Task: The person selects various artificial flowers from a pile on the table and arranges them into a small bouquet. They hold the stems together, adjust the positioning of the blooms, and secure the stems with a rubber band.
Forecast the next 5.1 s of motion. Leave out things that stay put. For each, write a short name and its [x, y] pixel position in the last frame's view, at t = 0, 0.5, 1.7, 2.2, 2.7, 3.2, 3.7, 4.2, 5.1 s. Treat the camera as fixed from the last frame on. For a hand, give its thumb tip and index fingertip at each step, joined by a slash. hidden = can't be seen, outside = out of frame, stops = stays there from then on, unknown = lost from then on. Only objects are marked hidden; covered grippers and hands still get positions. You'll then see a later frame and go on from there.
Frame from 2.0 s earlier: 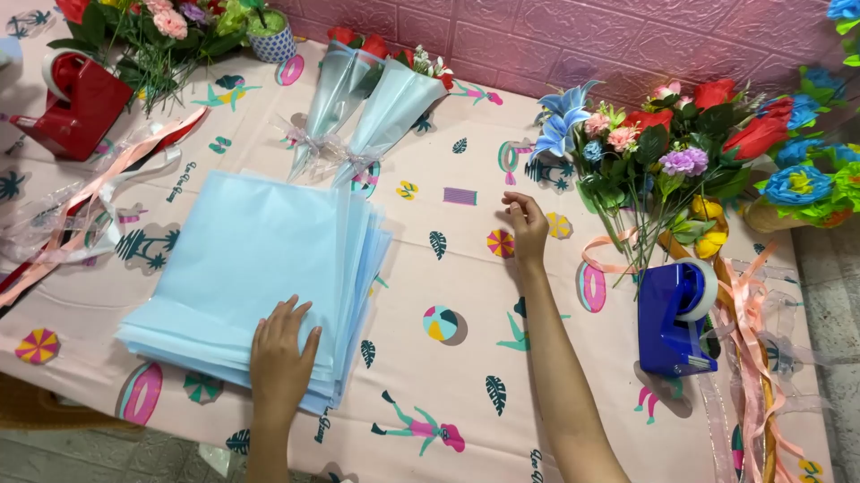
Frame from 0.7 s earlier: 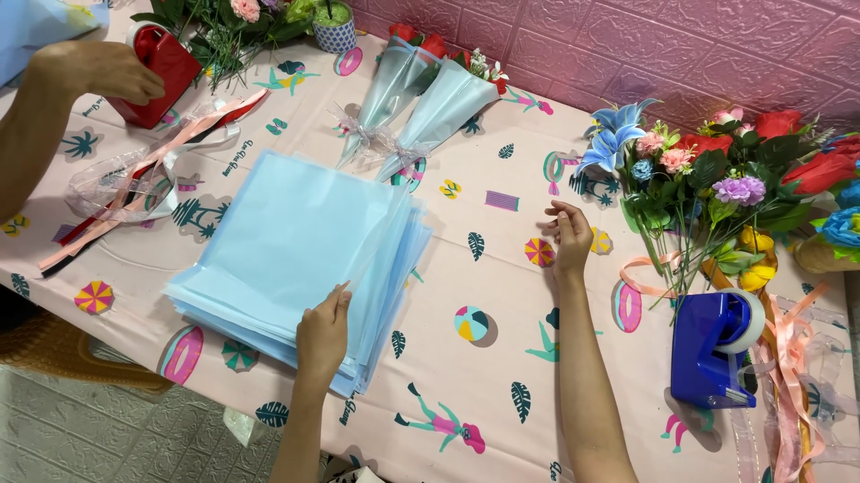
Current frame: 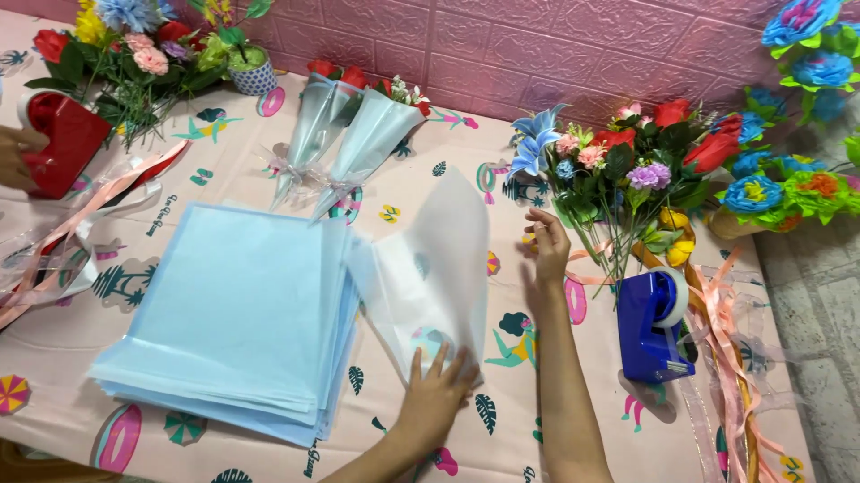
translucent white wrapping sheet: [427, 284] [495, 311] [494, 327] [488, 324] [489, 328] [487, 336] stops
left hand: [466, 397]/[478, 363] [528, 453]/[522, 392] [468, 261]/[482, 257] [406, 244]/[415, 233] [470, 297]/[467, 266] [449, 278]/[455, 270] [508, 198]/[525, 200] [487, 199]/[509, 206] [472, 198]/[496, 199]
right hand: [537, 223]/[531, 211] [531, 234]/[524, 221] [491, 289]/[498, 262] [587, 290]/[593, 269] [573, 293]/[570, 278] [533, 299]/[537, 279] [531, 298]/[532, 279] [575, 234]/[566, 239] [613, 221]/[612, 210]

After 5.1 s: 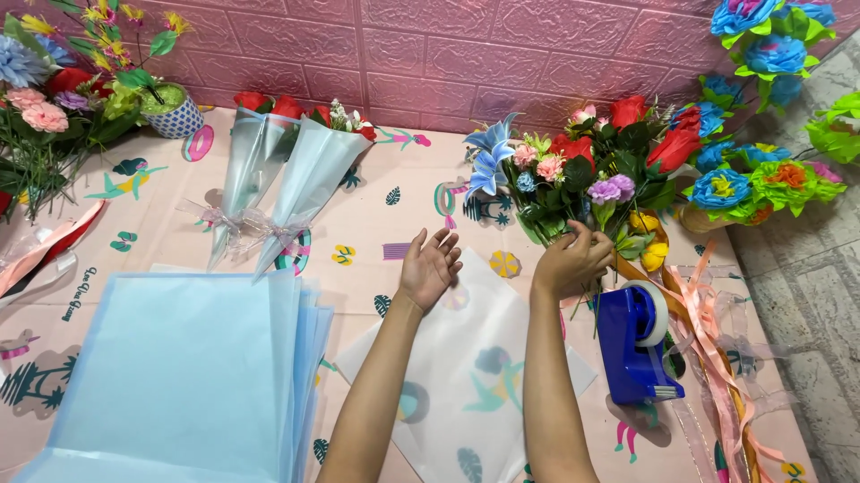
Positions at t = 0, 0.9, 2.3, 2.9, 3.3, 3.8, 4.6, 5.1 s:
light blue carnation stem: [525, 182] [525, 182] [590, 156] [563, 150] [421, 181] [390, 171] [369, 186] [381, 165]
purple carnation stem: [611, 190] [602, 206] hidden hidden [587, 207] stops
left hand: [424, 229]/[449, 228] [424, 229]/[449, 228] [424, 228]/[448, 229] [460, 219]/[480, 216] [447, 206]/[463, 209] [419, 195]/[429, 191] [409, 198]/[413, 202] [395, 198]/[413, 195]
right hand: [575, 238]/[572, 227] [563, 223]/[573, 213] [595, 172]/[600, 147] [581, 191]/[576, 141] [477, 199]/[484, 170] [443, 226]/[433, 226] [496, 223]/[496, 227] [512, 236]/[524, 230]

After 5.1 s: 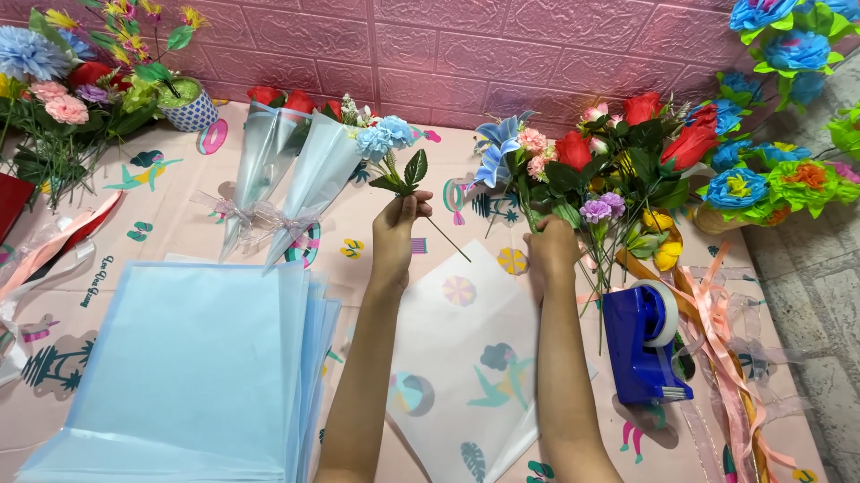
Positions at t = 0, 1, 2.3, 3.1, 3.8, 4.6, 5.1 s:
blue lily stem: [501, 158] [642, 113] [516, 135] [525, 144] [468, 164] stops
short red rose stem: [572, 150] [572, 150] [572, 150] [572, 150] [559, 166] [506, 221] [506, 221]
left hand: [411, 196]/[428, 194] [412, 196]/[429, 195] [410, 195]/[427, 195] [409, 194]/[426, 195] [409, 194]/[427, 195] [410, 194]/[427, 195] [429, 200]/[435, 197]
right hand: [525, 236]/[537, 230] [577, 185]/[569, 173] [540, 207]/[540, 201] [539, 216]/[539, 210] [571, 186]/[585, 170] [566, 195]/[573, 188] [547, 210]/[556, 198]

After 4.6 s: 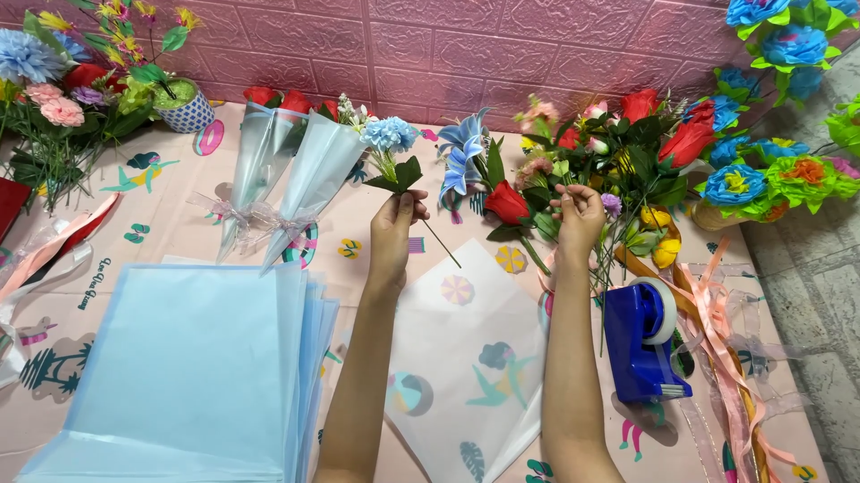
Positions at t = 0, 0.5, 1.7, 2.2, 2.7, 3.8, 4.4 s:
light blue carnation stem: [395, 162] [409, 166] [419, 171] [417, 171] [409, 168] [428, 174] [427, 174]
pink carnation stem: [537, 142] [519, 153] [528, 170] stops
long red rosebud stem: [687, 145] [687, 145] [687, 145] [650, 127] [767, 163] [733, 140] [726, 151]
left hand: [409, 194]/[426, 194] [428, 199]/[434, 196] [436, 204]/[433, 204] [433, 205]/[434, 203] [419, 200]/[433, 201] [439, 214]/[445, 206] [438, 214]/[444, 207]
right hand: [566, 193]/[572, 186] [546, 208]/[555, 196] [610, 212]/[626, 199] [613, 206]/[620, 187] [657, 206]/[673, 189] [641, 197]/[659, 189] [636, 212]/[636, 206]

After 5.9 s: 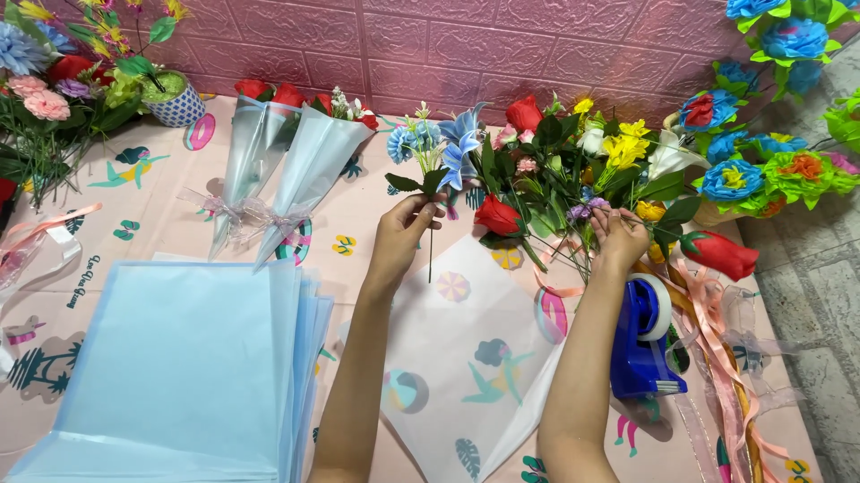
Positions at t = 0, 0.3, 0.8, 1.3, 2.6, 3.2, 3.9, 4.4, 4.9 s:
light blue carnation stem: [422, 164] [421, 164] [423, 164] [423, 163] [418, 163] [444, 187] [428, 163] [388, 175] [366, 166]
long red rosebud stem: [712, 251] [697, 280] [781, 107] [578, 131] [520, 130] stops
yellow flower spike: [623, 148] [623, 148] [623, 148] [623, 148] [742, 116] [454, 88] [375, 113] [390, 103] [351, 104]
left hand: [437, 202]/[443, 194] [437, 202]/[443, 193] [436, 203]/[444, 194] [436, 203]/[442, 195] [435, 202]/[441, 195] [442, 210]/[445, 214] [422, 204]/[419, 193] [415, 203]/[411, 198] [410, 194]/[397, 190]
right hand: [617, 210]/[622, 209] [633, 204]/[636, 207] [672, 192]/[670, 173] [578, 208]/[584, 210] [657, 190]/[655, 183] [454, 197]/[451, 197] [438, 213]/[432, 203] [428, 210]/[424, 201] [424, 210]/[415, 203]

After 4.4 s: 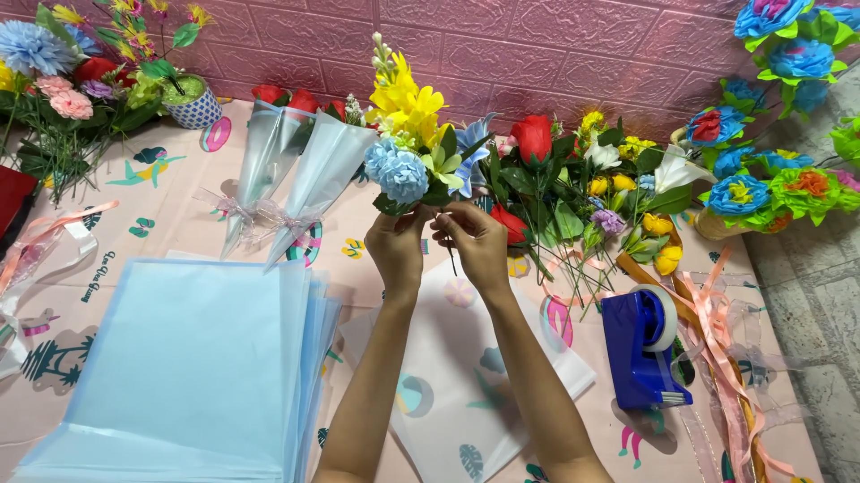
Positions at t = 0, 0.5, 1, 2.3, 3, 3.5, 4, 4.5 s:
light blue carnation stem: [402, 180] [381, 170] [377, 176] [424, 171] [410, 189] [378, 154] [393, 152] [388, 152]
yellow flower spike: [406, 110] [369, 110] [362, 110] [375, 122] [353, 131] [384, 79] [401, 80] [398, 77]
purple carnation stem: [609, 223] [609, 223] [609, 223] [609, 223] [609, 223] [609, 223] [603, 213] [637, 185]
left hand: [427, 209]/[423, 203] [422, 199]/[410, 195] [425, 197]/[411, 194] [438, 210]/[434, 213] [420, 209]/[410, 210] [417, 195]/[424, 193] [424, 197]/[431, 188] [421, 196]/[429, 188]
right hand: [439, 215]/[436, 207] [436, 215]/[427, 208] [434, 221]/[426, 211] [436, 211]/[427, 215] [529, 190]/[521, 180] [577, 231]/[575, 226] [595, 242]/[600, 236] [636, 214]/[638, 210]

